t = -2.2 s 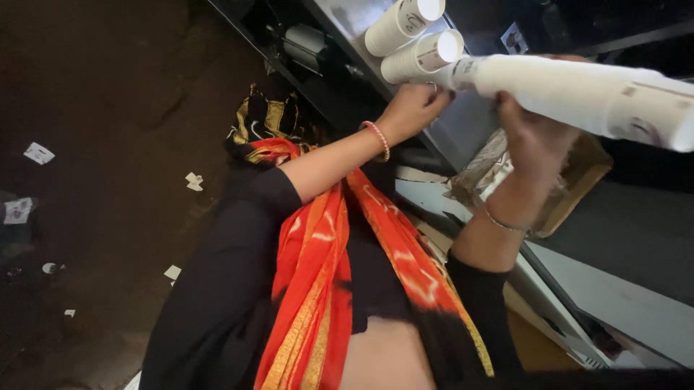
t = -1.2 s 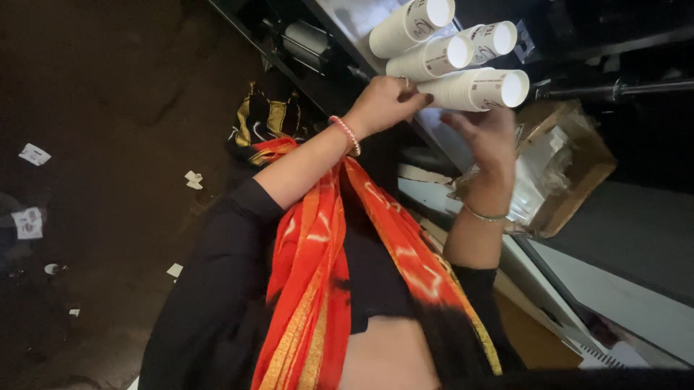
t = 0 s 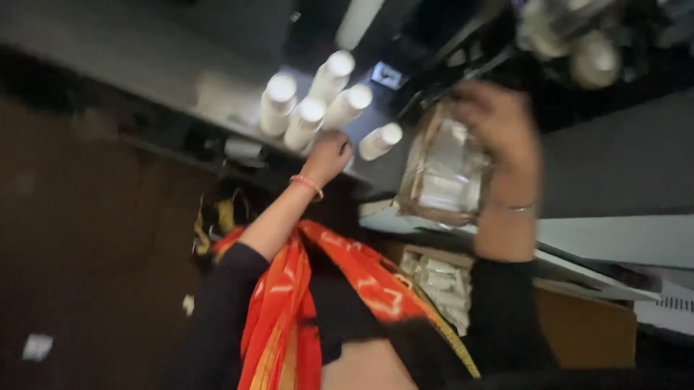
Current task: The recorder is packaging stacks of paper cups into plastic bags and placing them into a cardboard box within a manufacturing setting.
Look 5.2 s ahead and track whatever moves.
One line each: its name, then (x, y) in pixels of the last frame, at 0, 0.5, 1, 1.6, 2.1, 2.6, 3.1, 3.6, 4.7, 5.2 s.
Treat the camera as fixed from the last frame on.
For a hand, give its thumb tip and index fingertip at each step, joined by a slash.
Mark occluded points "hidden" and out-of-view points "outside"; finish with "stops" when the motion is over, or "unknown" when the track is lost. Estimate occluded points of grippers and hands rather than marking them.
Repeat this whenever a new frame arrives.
short stack of white paper cups: (380, 142) (380, 142) (380, 142) (380, 142) (380, 142) (380, 142) (380, 142) (361, 133) (314, 144) (316, 126)
stack of white paper cups: hidden outside outside (377, 96) (369, 115) (349, 113) (347, 111) (273, 89) stops
left hand: (350, 147)/(347, 147) (351, 147)/(351, 145) (360, 135)/(361, 144) (318, 144)/(301, 121) (335, 151)/(320, 126) (310, 149)/(316, 132) (317, 145)/(326, 132) (305, 152)/(309, 139) (322, 164)/(329, 153) (345, 159)/(334, 160)

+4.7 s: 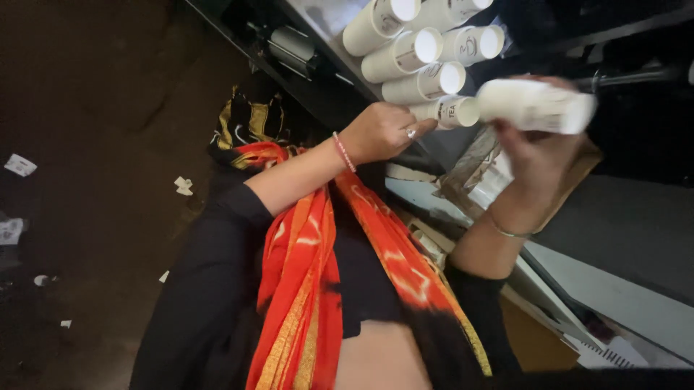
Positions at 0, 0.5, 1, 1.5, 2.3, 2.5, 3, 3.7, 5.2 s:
short stack of white paper cups: (442, 113) (472, 60) stops
tall stack of white paper cups: outside outside (542, 20) (544, 126) (499, 76) (507, 71) (504, 77) (451, 97) (454, 101)
left hand: (418, 131)/(434, 124) (433, 134)/(420, 129) (438, 112)/(427, 111) (444, 142)/(447, 116) (393, 97)/(383, 91) (404, 94)/(388, 95) (415, 90)/(400, 99) (403, 106)/(393, 109) (397, 126)/(375, 128)

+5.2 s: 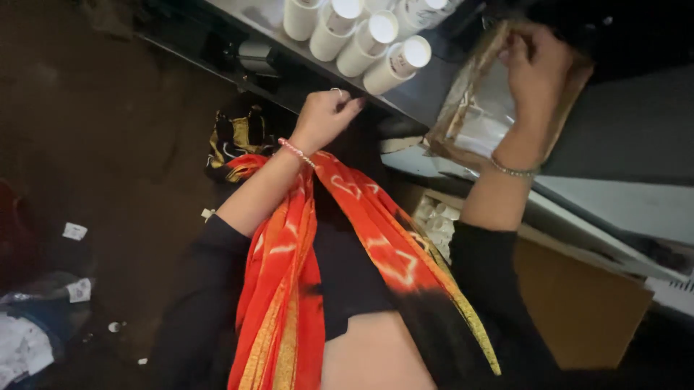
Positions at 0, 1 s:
clear plastic bag: (493, 97) (441, 127)
left hand: (365, 103)/(347, 112) (425, 114)/(432, 107)
right hand: (510, 43)/(510, 34) (466, 122)/(465, 114)

